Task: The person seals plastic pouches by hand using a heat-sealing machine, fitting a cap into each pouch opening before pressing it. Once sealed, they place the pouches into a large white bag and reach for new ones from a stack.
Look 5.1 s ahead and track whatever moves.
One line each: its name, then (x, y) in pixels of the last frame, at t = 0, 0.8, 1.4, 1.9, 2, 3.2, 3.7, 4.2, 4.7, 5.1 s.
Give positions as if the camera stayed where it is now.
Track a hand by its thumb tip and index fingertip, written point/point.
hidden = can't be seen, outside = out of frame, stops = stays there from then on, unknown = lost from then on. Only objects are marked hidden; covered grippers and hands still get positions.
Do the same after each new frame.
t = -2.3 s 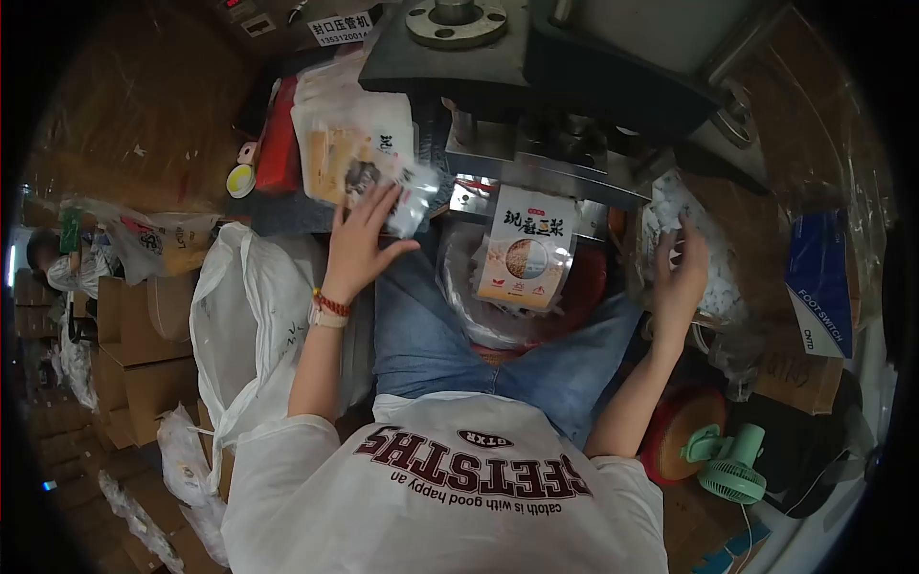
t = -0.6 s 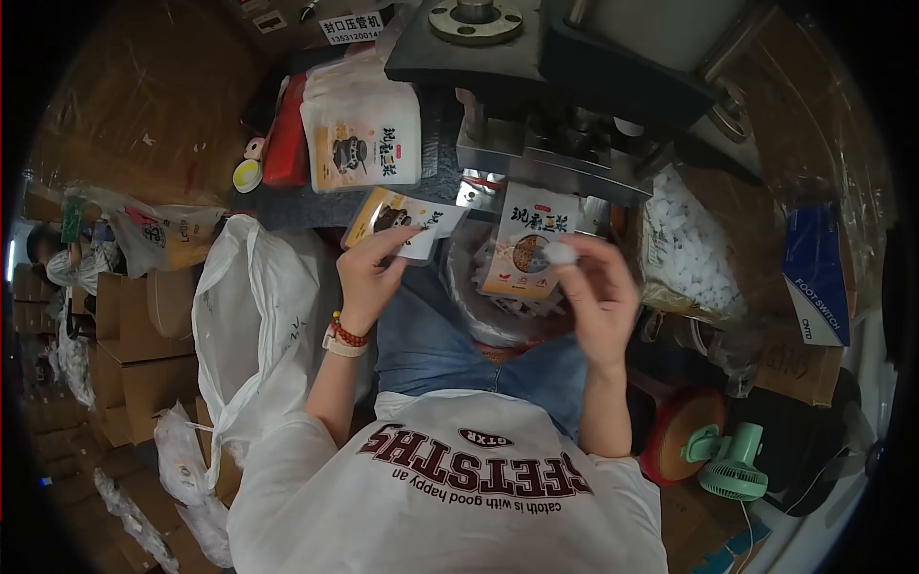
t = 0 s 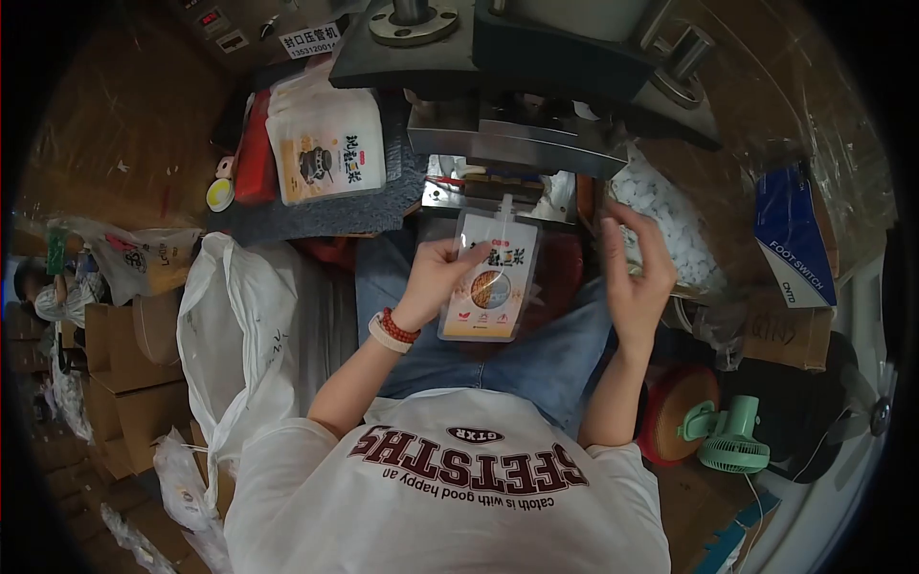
printed plastic pouch: (488, 278) (496, 238) hidden hidden hidden hidden hidden hidden hidden hidden
printed plastic pouch: (330, 162) (349, 220) (486, 288) (499, 239) (498, 236) hidden hidden hidden hidden hidden
printed plastic pouch: hidden (329, 161) (329, 161) (329, 161) (329, 161) (494, 287) (502, 230) (501, 220) hidden hidden
printed plastic pouch: hidden hidden hidden hidden hidden (333, 161) (333, 161) (379, 231) (493, 276) (500, 241)
white plastic spout cap: hidden (608, 214) (499, 222) hidden hidden hidden hidden hidden hidden hidden
white plastic spout cap: hidden hidden hidden hidden hidden hidden hidden (491, 257) (509, 209) hidden
left hand: (486, 249)/(488, 261) (353, 259)/(367, 222) (485, 268)/(488, 268) (485, 204)/(483, 207) (437, 182)/(418, 160) (496, 265)/(497, 264) (468, 194)/(462, 187) (379, 260)/(393, 233) (491, 248)/(495, 255) (491, 209)/(494, 211)
right hand: (604, 235)/(615, 204) (602, 225)/(612, 192) (525, 244)/(535, 205) (627, 213)/(631, 195) (619, 210)/(621, 192) (536, 248)/(565, 203) (622, 205)/(623, 197) (484, 271)/(486, 241) (582, 237)/(607, 198) (614, 217)/(622, 200)

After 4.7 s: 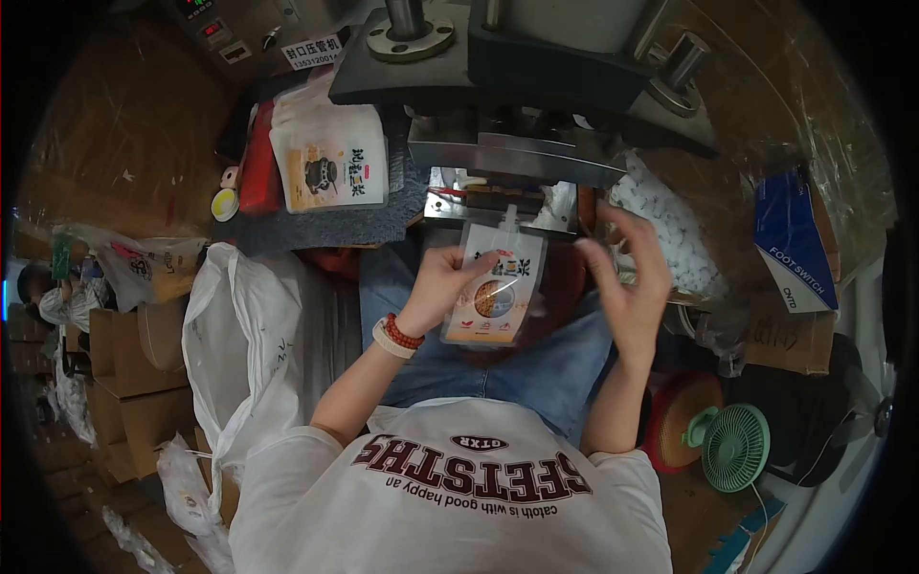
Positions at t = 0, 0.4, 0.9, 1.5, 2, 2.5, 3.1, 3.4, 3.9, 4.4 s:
printed plastic pouch: (494, 287) (501, 252) (499, 246) hidden hidden hidden hidden hidden hidden hidden
printed plastic pouch: (335, 175) (335, 175) (366, 238) (491, 290) (499, 244) (499, 244) hidden hidden hidden hidden
printed plastic pouch: hidden hidden (334, 172) (334, 172) (334, 172) (377, 239) (489, 292) (499, 253) (503, 251) hidden
printed plastic pouch: hidden hidden hidden hidden hidden (334, 171) (334, 171) (334, 171) (359, 211) (328, 223)
white plastic spout cap: hidden hidden (537, 242) (506, 225) hidden hidden hidden hidden hidden hidden
white plastic spout cap: hidden hidden hidden hidden hidden (625, 221) (510, 234) hidden hidden hidden
left hand: (493, 259)/(497, 266) (492, 220)/(495, 221) (375, 271)/(386, 241) (491, 263)/(494, 265) (459, 201)/(455, 197) (373, 272)/(388, 247) (493, 276)/(493, 276) (497, 212)/(503, 224) (387, 263)/(385, 218) (336, 259)/(351, 223)
right hand: (582, 248)/(606, 208) (615, 225)/(623, 209) (535, 258)/(543, 226) (575, 250)/(590, 216) (621, 222)/(628, 205) (615, 228)/(637, 206) (540, 266)/(548, 219) (625, 224)/(635, 200) (627, 226)/(633, 204) (574, 255)/(582, 229)

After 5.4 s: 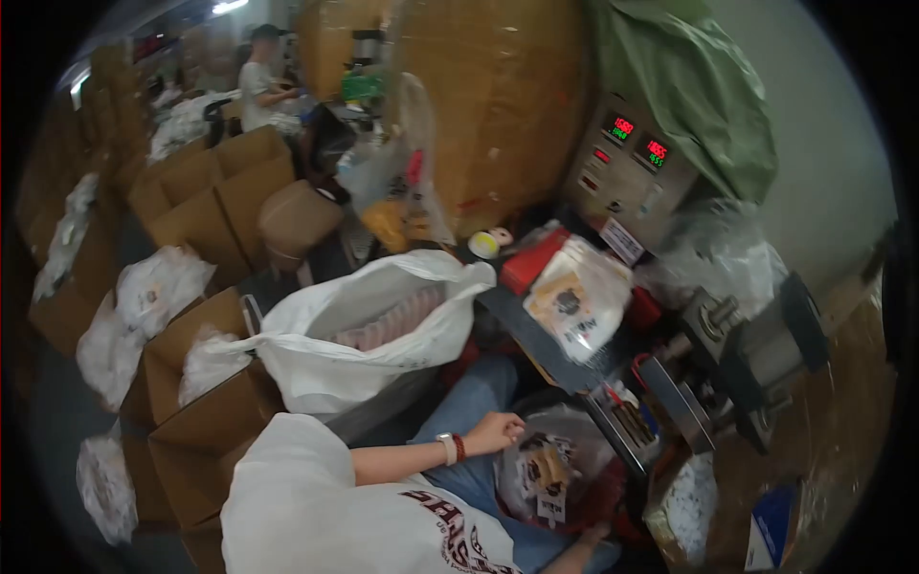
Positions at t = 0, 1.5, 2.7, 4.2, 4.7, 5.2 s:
left hand: (520, 432)/(521, 428) (551, 489)/(549, 487) (568, 458)/(570, 467) (559, 480)/(564, 477) (573, 479)/(557, 476) (564, 479)/(556, 484)
right hand: (593, 496)/(590, 490) (535, 485)/(550, 471) (554, 483)/(558, 475) (573, 480)/(557, 479) (559, 487)/(566, 477) (567, 486)/(568, 485)

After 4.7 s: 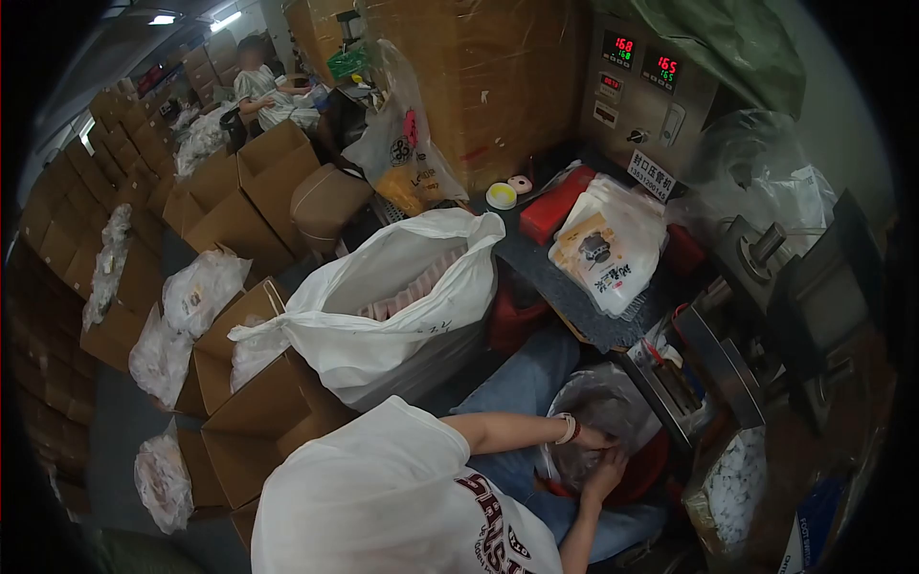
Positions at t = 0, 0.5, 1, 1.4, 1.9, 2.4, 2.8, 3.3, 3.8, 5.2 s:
clear plastic bag of pouches: (596, 423) (601, 425) (597, 427) (596, 443) (432, 311) (183, 380) (264, 443) (264, 443) (264, 443) (284, 426)
red plastic basin: (610, 448) (610, 448) (610, 448) (630, 444) (587, 475) (579, 481) (590, 475) (598, 469) (628, 439) (623, 446)
clear plastic liner bag: hidden hidden hidden hidden hidden (580, 442) (583, 432) (585, 423) (587, 415) (587, 415)
left hand: (618, 447)/(602, 443) (608, 447)/(599, 453) (597, 447)/(589, 447) (590, 465)/(587, 484) (98, 288)/(109, 231) (208, 348)/(189, 356) outside (411, 506)/(547, 492) (321, 416)/(320, 434) (287, 438)/(290, 435)
right hand: (602, 456)/(610, 445) (608, 456)/(610, 455) (596, 454)/(584, 464) (659, 476)/(643, 477) (638, 449)/(628, 439) (592, 434)/(579, 431) (598, 445)/(585, 443) (619, 449)/(621, 446) (641, 472)/(660, 477) (646, 469)/(648, 462)

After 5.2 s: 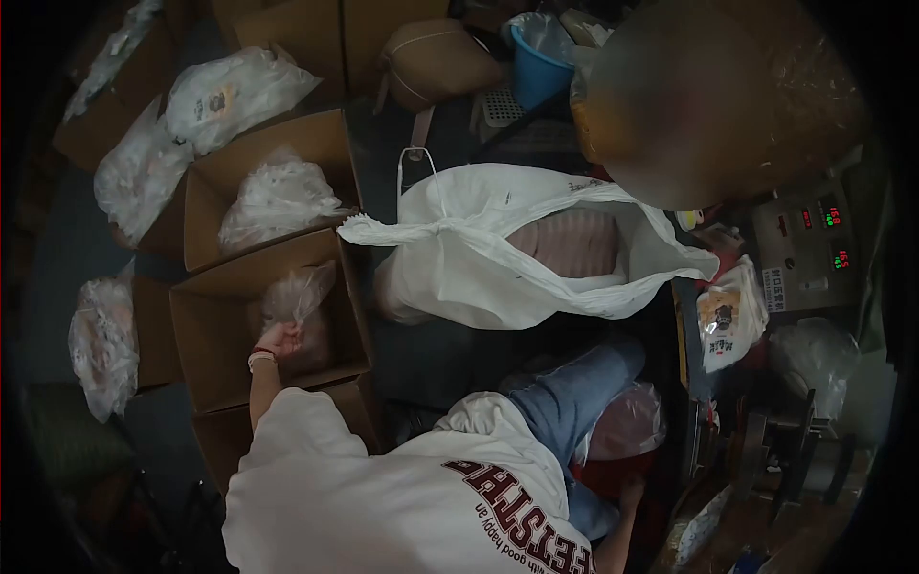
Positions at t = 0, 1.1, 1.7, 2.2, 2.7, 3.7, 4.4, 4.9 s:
clear plastic bag of pouches: (294, 316) (334, 175) stops
red plastic basin: (617, 452) (617, 444) (594, 438) (604, 445) (645, 457) (622, 461) (651, 467) (651, 467)
clear plastic liner bag: (625, 422) (625, 422) (625, 422) (625, 422) (623, 433) (607, 440) (616, 444) (692, 482)
left hand: (289, 327)/(293, 324) (552, 410)/(532, 409) (568, 339)/(564, 338) unknown
right hand: (626, 479)/(629, 474) (609, 483)/(620, 492) (608, 477)/(610, 484) (605, 481)/(607, 485) (624, 466)/(644, 467) (609, 486)/(624, 487) (627, 469)/(634, 467) (676, 456)/(687, 444)

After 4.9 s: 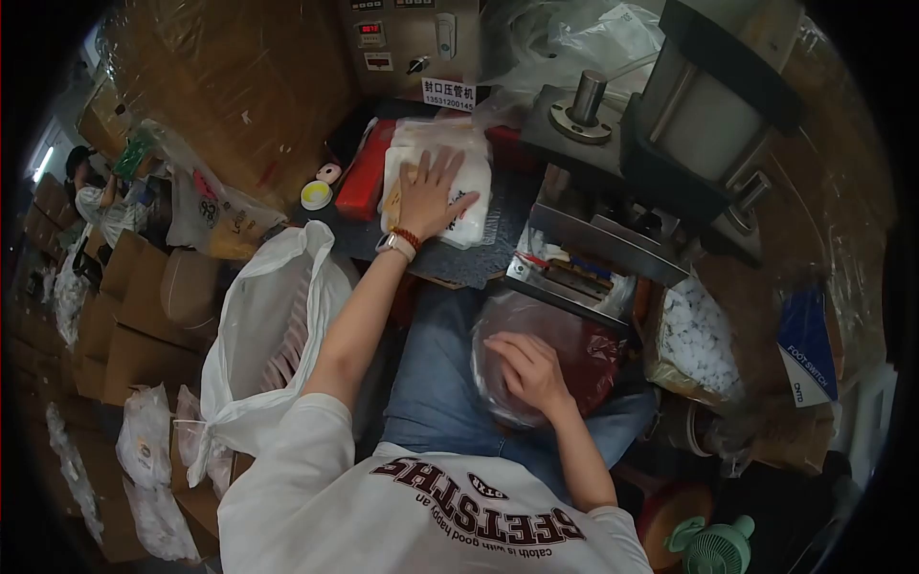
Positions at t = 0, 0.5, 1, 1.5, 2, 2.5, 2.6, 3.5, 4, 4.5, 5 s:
printed plastic pouch: (434, 205) (443, 251) (495, 309) (558, 348) (580, 319) (579, 314) (579, 314) hidden hidden hidden hidden
printed plastic pouch: hidden (435, 216) (435, 216) (435, 216) (435, 216) (454, 289) (473, 299) (567, 324) (569, 318) hidden hidden
printed plastic pouch: hidden hidden hidden hidden hidden (444, 217) (444, 217) (444, 217) (460, 279) (522, 318) (573, 320)
white plastic spout cap: hidden hidden (586, 378) (581, 343) hidden hidden hidden hidden hidden hidden hidden
white plastic spout cap: hidden hidden hidden hidden hidden (661, 324) (609, 333) hidden hidden hidden hidden
white plastic spout cap: hidden hidden hidden hidden hidden hidden hidden hidden (686, 312) (561, 339) (586, 270)
left hand: (475, 199)/(457, 154) (475, 294)/(473, 257) (483, 333)/(501, 314) (544, 360)/(553, 350) (569, 286)/(574, 294) (448, 305)/(473, 283) (468, 317)/(491, 300) (569, 283)/(571, 291) (450, 307)/(470, 285) (500, 340)/(528, 323) (574, 285)/(576, 294)
right hand: (510, 359)/(498, 342) (678, 321)/(684, 307) (582, 382)/(589, 359) (573, 352)/(587, 330) (660, 337)/(669, 319) (653, 333)/(667, 318) (607, 347)/(620, 321) (664, 325)/(668, 307) (681, 318)/(691, 308) (564, 356)/(575, 324) (673, 319)/(684, 305)

